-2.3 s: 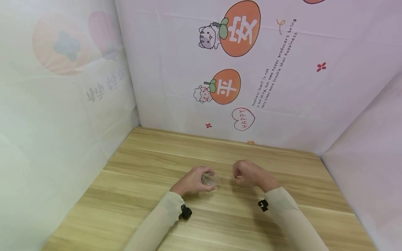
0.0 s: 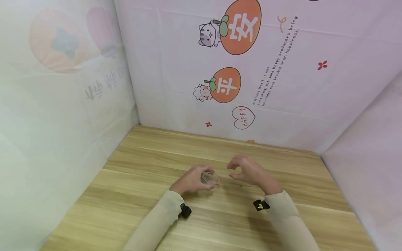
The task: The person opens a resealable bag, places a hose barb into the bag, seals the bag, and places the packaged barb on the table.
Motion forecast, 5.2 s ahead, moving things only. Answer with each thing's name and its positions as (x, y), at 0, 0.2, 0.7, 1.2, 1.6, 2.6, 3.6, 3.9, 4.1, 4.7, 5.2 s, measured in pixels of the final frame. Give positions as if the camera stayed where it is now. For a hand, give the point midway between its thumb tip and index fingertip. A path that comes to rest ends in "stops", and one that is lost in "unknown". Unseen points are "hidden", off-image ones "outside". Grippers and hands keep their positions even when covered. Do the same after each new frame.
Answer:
small metal hose barb: (241, 185) (241, 185) (241, 185) (241, 185) (242, 185) (238, 181) (226, 176) (222, 176) (218, 175) hidden hidden
right hand: (233, 173) (239, 174) (248, 181) (247, 188) (245, 188) (243, 182) (230, 177) (225, 178) (222, 177) (219, 177) (227, 178)

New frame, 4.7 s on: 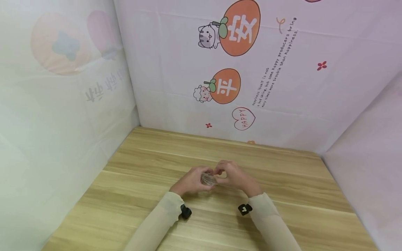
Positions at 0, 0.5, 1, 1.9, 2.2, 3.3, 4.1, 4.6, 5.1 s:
clear resealable plastic bag: (209, 180) (210, 179) (210, 180) (202, 183) (200, 183) (201, 185) (209, 187) (217, 182) (219, 180)
left hand: (219, 181) (218, 180) (219, 181) (210, 171) (209, 170) (208, 171) (214, 169) stops
right hand: (219, 177) (227, 178) (223, 188) (212, 187) (212, 185) (217, 181) (226, 175) (231, 171) (234, 170)

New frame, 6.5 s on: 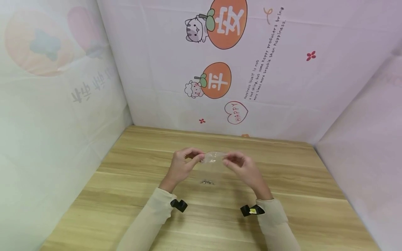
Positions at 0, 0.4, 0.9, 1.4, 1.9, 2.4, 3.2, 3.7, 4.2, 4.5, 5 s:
clear resealable plastic bag: (212, 169) (211, 168) (211, 171) (212, 173) (213, 175) (217, 175) (218, 174) (213, 175) (214, 174) (213, 177) (215, 178)
left hand: (208, 156) (206, 155) (204, 155) (209, 160) (215, 163) (216, 170) (215, 169) (215, 164) (215, 161) (217, 164) (219, 167)
right hand: (227, 162) (220, 173) (222, 176) (223, 166) (221, 168) (224, 164) (226, 162) (224, 163) (224, 164) (222, 166) (221, 169)

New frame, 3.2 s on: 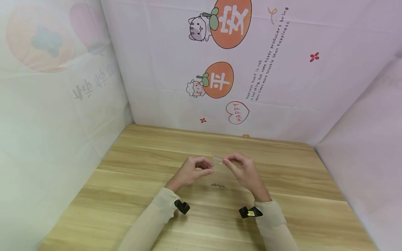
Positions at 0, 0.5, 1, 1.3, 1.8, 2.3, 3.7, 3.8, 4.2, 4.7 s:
right hand: (228, 162) (226, 163) (226, 164) (223, 167) (223, 169) stops

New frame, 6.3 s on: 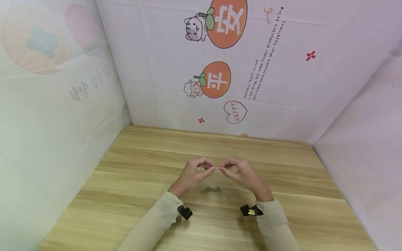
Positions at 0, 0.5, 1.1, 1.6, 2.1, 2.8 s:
left hand: (220, 169) (220, 170) (219, 169) (214, 166) (209, 165) unknown
right hand: (224, 170) (224, 171) (228, 171) (231, 168) (235, 167) unknown

